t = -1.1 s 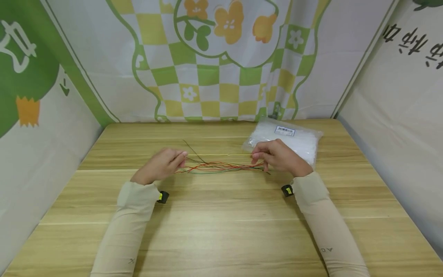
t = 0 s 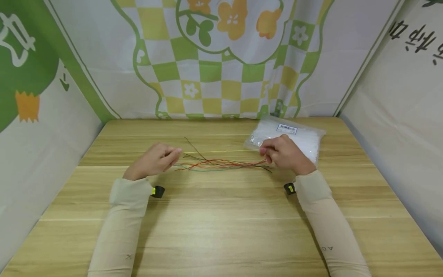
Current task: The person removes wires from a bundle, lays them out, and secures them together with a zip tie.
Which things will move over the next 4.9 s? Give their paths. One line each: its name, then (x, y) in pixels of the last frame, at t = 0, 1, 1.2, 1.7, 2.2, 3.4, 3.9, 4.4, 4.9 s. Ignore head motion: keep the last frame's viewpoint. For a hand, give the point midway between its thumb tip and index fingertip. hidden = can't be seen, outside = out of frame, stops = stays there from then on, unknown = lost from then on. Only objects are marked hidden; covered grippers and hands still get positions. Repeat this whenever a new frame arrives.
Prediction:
yellow wire: (221, 151) (221, 160) (221, 162) hidden hidden hidden hidden hidden hidden
white zip tie: hidden hidden hidden hidden hidden hidden hidden (243, 151) (237, 183)
left hand: (171, 159) (181, 162) (180, 163) (191, 157) (212, 165) (209, 170) stops
right hand: (255, 152) (249, 162) (249, 162) (260, 152) (263, 144) (268, 144) (256, 141) (237, 152) (230, 184)

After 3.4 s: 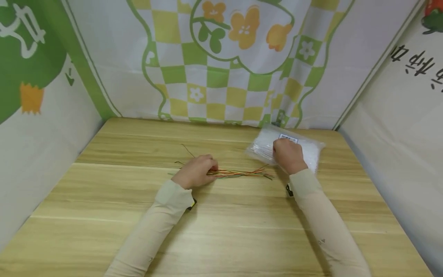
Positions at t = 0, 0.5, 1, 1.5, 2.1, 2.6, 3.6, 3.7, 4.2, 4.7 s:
white zip tie: hidden hidden (247, 157) (240, 190) (231, 189) (232, 184) (227, 168) (227, 168) (228, 170) hidden
left hand: (211, 175) (210, 174) (209, 175) (211, 174) (210, 177) (211, 178) (210, 157) (212, 157) (217, 158) (217, 161)
right hand: (270, 152) (258, 149) (241, 158) (233, 190) (232, 202) (231, 197) (229, 187) stops

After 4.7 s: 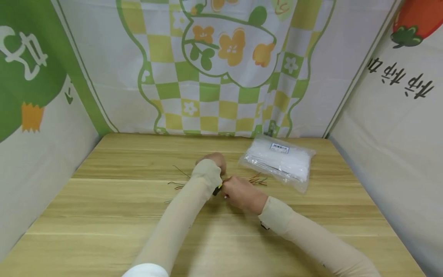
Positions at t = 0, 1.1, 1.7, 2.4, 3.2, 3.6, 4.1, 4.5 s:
right hand: (224, 197) (219, 178) (221, 168) stops

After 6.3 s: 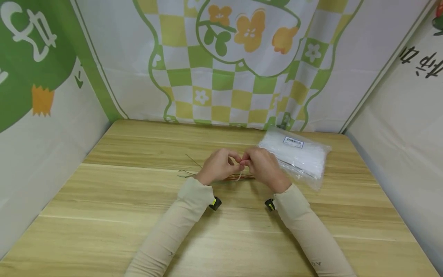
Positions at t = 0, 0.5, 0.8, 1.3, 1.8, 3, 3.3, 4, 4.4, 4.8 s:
bundle of colored wires: (234, 178) (234, 178) (234, 178) (234, 178) (234, 178) (243, 178) (252, 177) (247, 175) (244, 171) (240, 169)
white zip tie: (240, 174) (240, 174) (241, 174) (245, 173) (245, 170) (246, 167) (249, 165) (249, 159) (245, 148) (241, 145)
left hand: (237, 166) (237, 166) (239, 164) (241, 163) (240, 168) (239, 175) (241, 176) (239, 177) (236, 175) (236, 171)
right hand: (236, 162) (237, 161) (237, 161) (240, 159) (244, 158) (238, 161) (243, 156) (244, 145) (239, 147) (236, 167)

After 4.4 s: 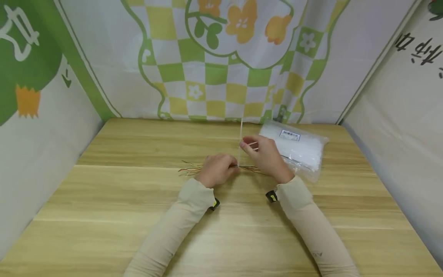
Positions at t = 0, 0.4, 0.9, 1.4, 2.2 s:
left hand: (232, 171) (231, 166) (229, 166) (224, 166) (203, 166)
right hand: (234, 142) (232, 163) (232, 166) (235, 164) (249, 165)

